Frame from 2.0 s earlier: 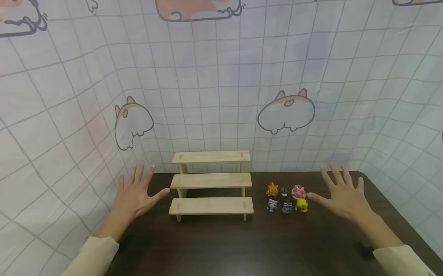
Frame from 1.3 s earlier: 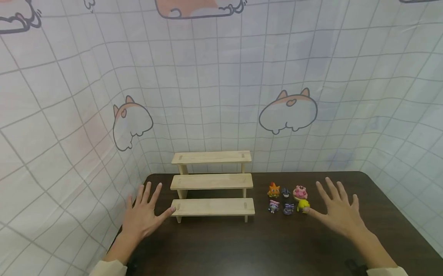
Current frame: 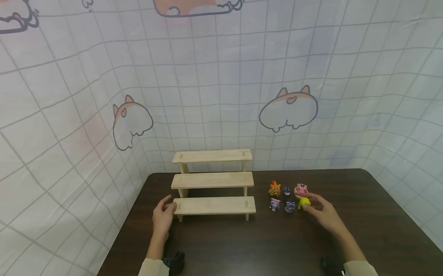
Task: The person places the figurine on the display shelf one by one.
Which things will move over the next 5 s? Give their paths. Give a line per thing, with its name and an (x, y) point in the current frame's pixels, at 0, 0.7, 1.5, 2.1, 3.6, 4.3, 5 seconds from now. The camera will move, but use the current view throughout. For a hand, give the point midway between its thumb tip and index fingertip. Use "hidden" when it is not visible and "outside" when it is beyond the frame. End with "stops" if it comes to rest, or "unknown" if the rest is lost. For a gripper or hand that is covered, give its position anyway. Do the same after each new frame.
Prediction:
yellow figurine: (304, 203) (304, 203) (306, 203) (308, 198) (282, 182) (257, 181) (233, 178)
right hand: (300, 197) (301, 197) (304, 196) (306, 190) (279, 176) (254, 175) (231, 172)

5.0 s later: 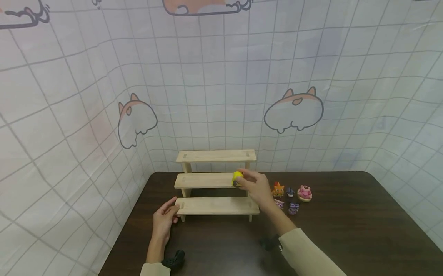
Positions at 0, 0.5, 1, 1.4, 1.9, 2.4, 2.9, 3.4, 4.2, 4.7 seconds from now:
yellow figurine: (237, 179) (224, 178) (214, 177) (207, 175) (200, 174) (197, 173) (196, 176) stops
right hand: (236, 172) (222, 171) (213, 170) (205, 168) (199, 167) (197, 166) (195, 169) (195, 170) (192, 173) (191, 174)

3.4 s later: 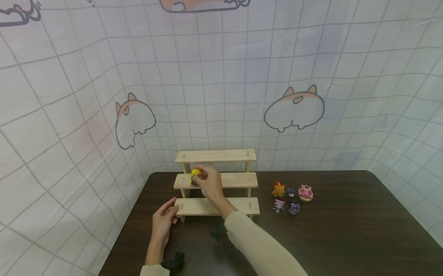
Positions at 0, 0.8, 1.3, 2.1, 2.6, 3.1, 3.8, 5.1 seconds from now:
right hand: (194, 171) (192, 173) (191, 174) (191, 173) (216, 181) (267, 188) (297, 186) (291, 201)

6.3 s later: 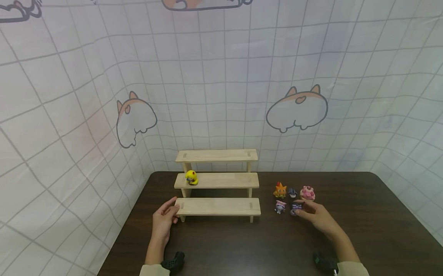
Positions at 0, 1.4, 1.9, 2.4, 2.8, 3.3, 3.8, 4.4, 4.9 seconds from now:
purple figurine with black ears: (296, 209) (297, 198) (286, 197) (269, 200) (258, 202) (248, 203) (237, 191) (226, 177) (219, 174)
right hand: (291, 203) (292, 193) (281, 193) (265, 196) (254, 198) (244, 198) (234, 188) (225, 174) (218, 171)

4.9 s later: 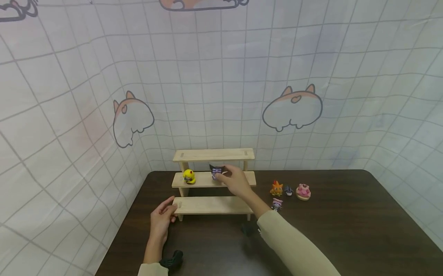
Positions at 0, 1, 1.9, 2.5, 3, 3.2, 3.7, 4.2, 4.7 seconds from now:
right hand: (215, 170) (212, 172) (212, 172) (216, 170) (234, 180) (244, 186) (270, 187) (281, 191) (274, 201)

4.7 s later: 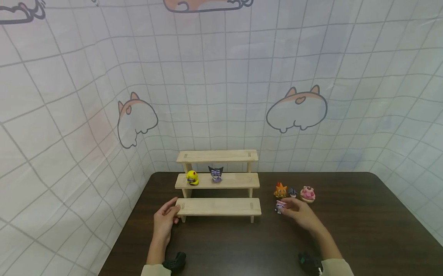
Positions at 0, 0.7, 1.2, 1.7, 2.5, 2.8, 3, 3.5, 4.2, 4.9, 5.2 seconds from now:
small pink and white figurine: (280, 207) (280, 208) (280, 208) (281, 207) (280, 200) (279, 197) (279, 194) (270, 192) (256, 183) (246, 174) (244, 174)
right hand: (277, 203) (276, 204) (276, 204) (276, 203) (277, 195) (276, 192) (275, 190) (268, 188) (253, 179) (243, 170) (242, 170)

